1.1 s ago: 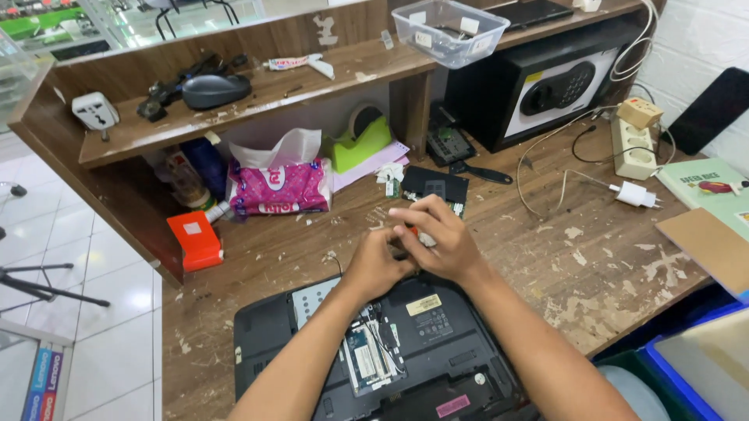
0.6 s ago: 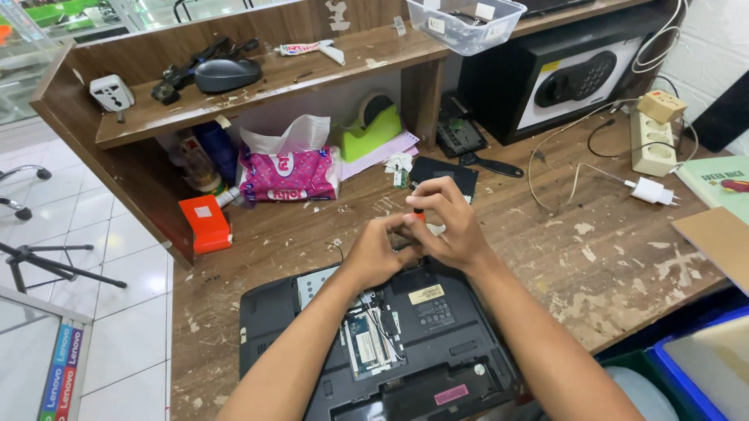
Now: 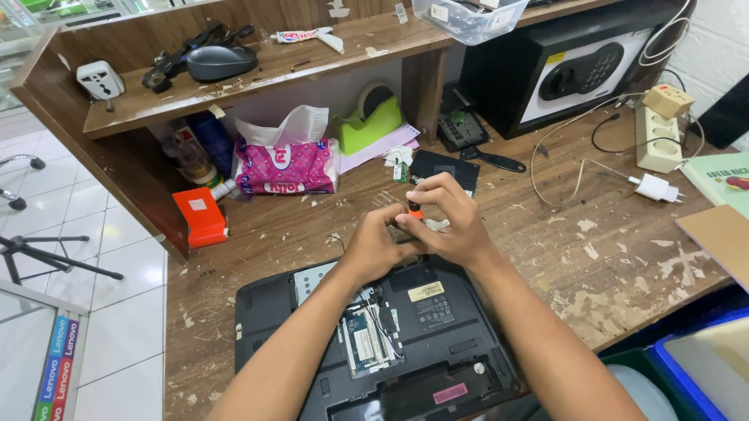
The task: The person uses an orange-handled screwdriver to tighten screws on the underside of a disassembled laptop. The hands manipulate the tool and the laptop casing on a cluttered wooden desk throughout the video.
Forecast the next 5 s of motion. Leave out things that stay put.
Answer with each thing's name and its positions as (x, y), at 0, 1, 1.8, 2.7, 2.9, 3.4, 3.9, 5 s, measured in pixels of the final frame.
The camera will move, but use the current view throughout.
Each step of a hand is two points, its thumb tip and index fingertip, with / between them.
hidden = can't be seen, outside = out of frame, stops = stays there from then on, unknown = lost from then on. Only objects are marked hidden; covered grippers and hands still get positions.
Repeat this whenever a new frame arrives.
left hand: (431, 249)/(416, 233) (424, 248)/(424, 235) (432, 250)/(419, 230) (429, 246)/(427, 230) (432, 248)/(423, 228) (427, 249)/(429, 230) (433, 251)/(431, 224) (436, 252)/(422, 233)
right hand: (402, 213)/(407, 196) (415, 202)/(397, 193) (405, 210)/(401, 189) (421, 199)/(400, 183) (407, 209)/(398, 192) (422, 203)/(402, 192) (424, 203)/(403, 186) (408, 207)/(397, 185)

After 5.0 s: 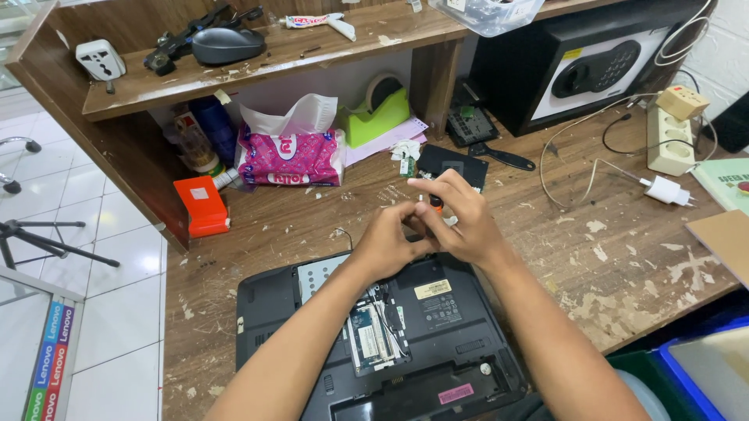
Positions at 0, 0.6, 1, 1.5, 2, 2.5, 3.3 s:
orange-handled screwdriver: (435, 213) (433, 215) (449, 202) (449, 201) (449, 193) stops
left hand: (445, 249)/(431, 230) (446, 253)/(430, 220) (414, 209)/(419, 217) (430, 237)/(429, 217) (433, 222)/(431, 211) (430, 218)/(428, 211) (413, 210)/(410, 208)
right hand: (418, 202)/(408, 179) (421, 200)/(414, 176) (462, 162)/(452, 152) (465, 165)/(455, 159) (469, 164)/(461, 157) (465, 165)/(458, 159) (474, 161)/(468, 156)

